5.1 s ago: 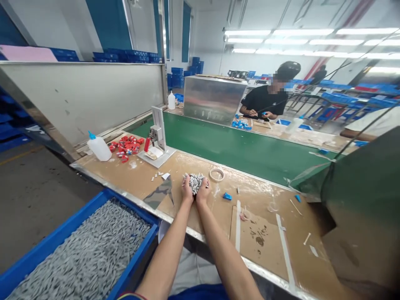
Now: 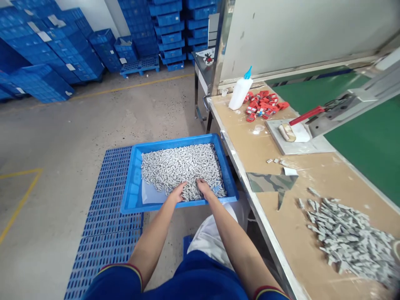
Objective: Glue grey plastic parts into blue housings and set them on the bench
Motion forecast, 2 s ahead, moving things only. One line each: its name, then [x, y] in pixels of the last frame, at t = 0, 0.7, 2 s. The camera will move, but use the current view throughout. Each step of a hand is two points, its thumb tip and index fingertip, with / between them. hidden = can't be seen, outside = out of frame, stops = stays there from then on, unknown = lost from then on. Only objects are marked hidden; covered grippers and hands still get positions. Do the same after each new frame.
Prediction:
second handful of grey plastic parts: [191, 190] [190, 168] outside
left hand: [190, 180]/[191, 182] [184, 162]/[186, 162] outside

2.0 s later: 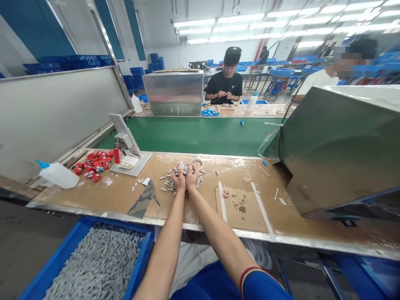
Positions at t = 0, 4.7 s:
left hand: [180, 165]/[181, 163] [168, 164]/[174, 165]

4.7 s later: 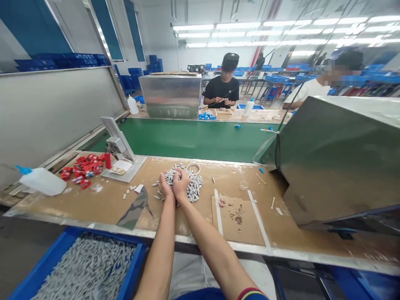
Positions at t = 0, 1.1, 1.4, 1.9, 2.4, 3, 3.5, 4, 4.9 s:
roll of white tape: [194, 168] [194, 167] [195, 168] [199, 169] [177, 161] [149, 175] [151, 171] stops
camouflage-pattern scrap: [136, 209] [136, 209] [136, 209] [136, 209] [136, 209] [136, 209] [136, 209] [136, 209] [109, 207]
small white plastic bits: [129, 191] [129, 191] [129, 191] [129, 191] [129, 191] [129, 191] [127, 189] [94, 197] [100, 199]
left hand: [162, 172]/[169, 172] [172, 178]/[172, 176] [167, 178]/[167, 176] [164, 180]/[163, 177] [167, 176]/[168, 173] [161, 181]/[163, 179] [134, 189]/[136, 189] [104, 193]/[102, 198] [136, 195]/[134, 181]
right hand: [178, 173]/[174, 170] [193, 175]/[194, 173] [195, 175]/[198, 173] [204, 171]/[202, 173] [180, 168]/[179, 169] [143, 171]/[144, 169] [168, 267]/[166, 274] [198, 243]/[195, 249] [218, 249]/[214, 254]

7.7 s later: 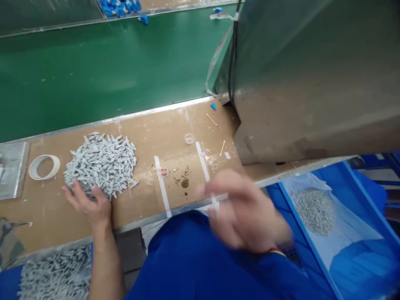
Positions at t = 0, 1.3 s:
small clear plastic cup: [189, 138] [221, 184]
left hand: [97, 185]/[74, 179] [205, 244]/[238, 247]
right hand: [197, 202]/[190, 187] [246, 238]/[219, 200]

